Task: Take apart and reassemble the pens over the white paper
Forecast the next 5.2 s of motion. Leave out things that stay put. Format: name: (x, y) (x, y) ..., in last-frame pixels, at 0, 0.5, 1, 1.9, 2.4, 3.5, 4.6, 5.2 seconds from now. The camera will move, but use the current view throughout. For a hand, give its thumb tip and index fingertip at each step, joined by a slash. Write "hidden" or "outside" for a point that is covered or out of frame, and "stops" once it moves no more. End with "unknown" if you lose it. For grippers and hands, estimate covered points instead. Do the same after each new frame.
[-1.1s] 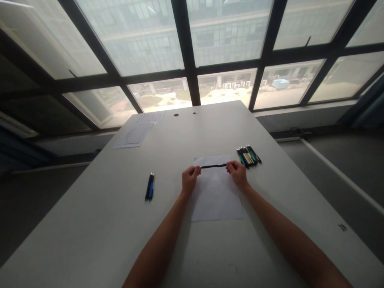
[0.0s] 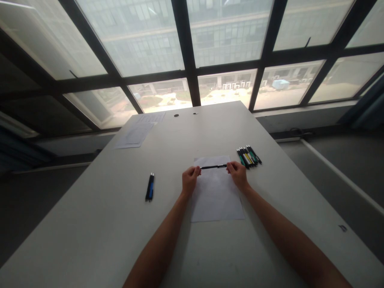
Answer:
left hand: (199, 167)/(201, 174) (199, 167)/(201, 174) (199, 167)/(201, 174) (199, 167)/(201, 174) (199, 167)/(201, 174) (200, 168)/(201, 175) (202, 169)/(201, 166) (202, 169)/(202, 170)

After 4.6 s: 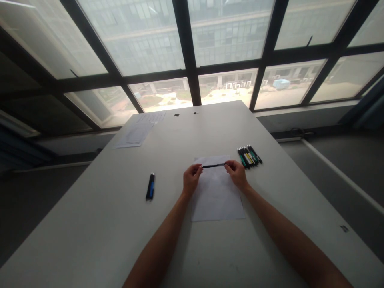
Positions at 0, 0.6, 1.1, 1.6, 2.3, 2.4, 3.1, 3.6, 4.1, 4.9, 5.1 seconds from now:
left hand: (202, 168)/(201, 166) (203, 169)/(203, 170) (203, 170)/(204, 173) (201, 169)/(203, 172) (203, 169)/(203, 173) (202, 168)/(203, 175) (204, 170)/(204, 168) (203, 168)/(204, 175) (206, 171)/(205, 168) (202, 169)/(202, 178) (202, 168)/(201, 179)

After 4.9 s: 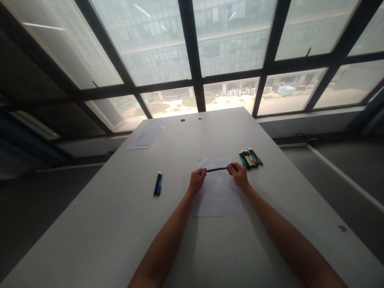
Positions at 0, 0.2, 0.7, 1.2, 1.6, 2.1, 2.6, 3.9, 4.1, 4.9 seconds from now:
black pen barrel: (218, 169) (218, 168) (221, 165) (221, 167) (223, 166) (226, 162) (221, 165) (217, 169) stops
thin pen ink refill: hidden hidden (207, 167) (207, 168) (208, 167) (204, 164) (204, 164) (216, 172) stops
left hand: (205, 169)/(205, 177) (205, 168)/(204, 179) (204, 169)/(206, 166) (208, 170)/(208, 170) (205, 168)/(204, 169) (198, 166)/(199, 166) (198, 166)/(199, 166) (211, 173)/(212, 173) (212, 175)/(214, 175) (200, 166)/(202, 165)
right hand: (228, 166)/(228, 167) (228, 166)/(228, 168) (232, 164)/(232, 165) (231, 164)/(231, 165) (234, 163)/(234, 164) (238, 162)/(237, 163) (231, 164)/(231, 164) (226, 169)/(223, 170) (228, 169)/(224, 169) (232, 170)/(226, 169)

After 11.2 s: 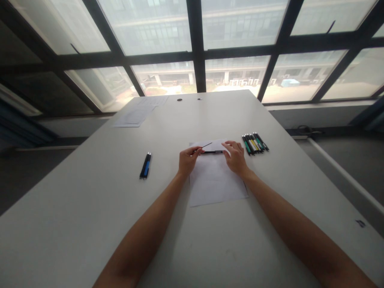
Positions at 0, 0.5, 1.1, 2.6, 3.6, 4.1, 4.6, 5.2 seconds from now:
black pen barrel: (214, 152) (215, 153) (223, 143) (218, 151) (216, 151) stops
right hand: (224, 150)/(221, 145) (222, 153)/(222, 154) (231, 145)/(230, 147) (222, 151)/(222, 149) (221, 153)/(221, 152) (219, 155)/(219, 153) (218, 155)/(218, 155) (219, 153)/(220, 156)

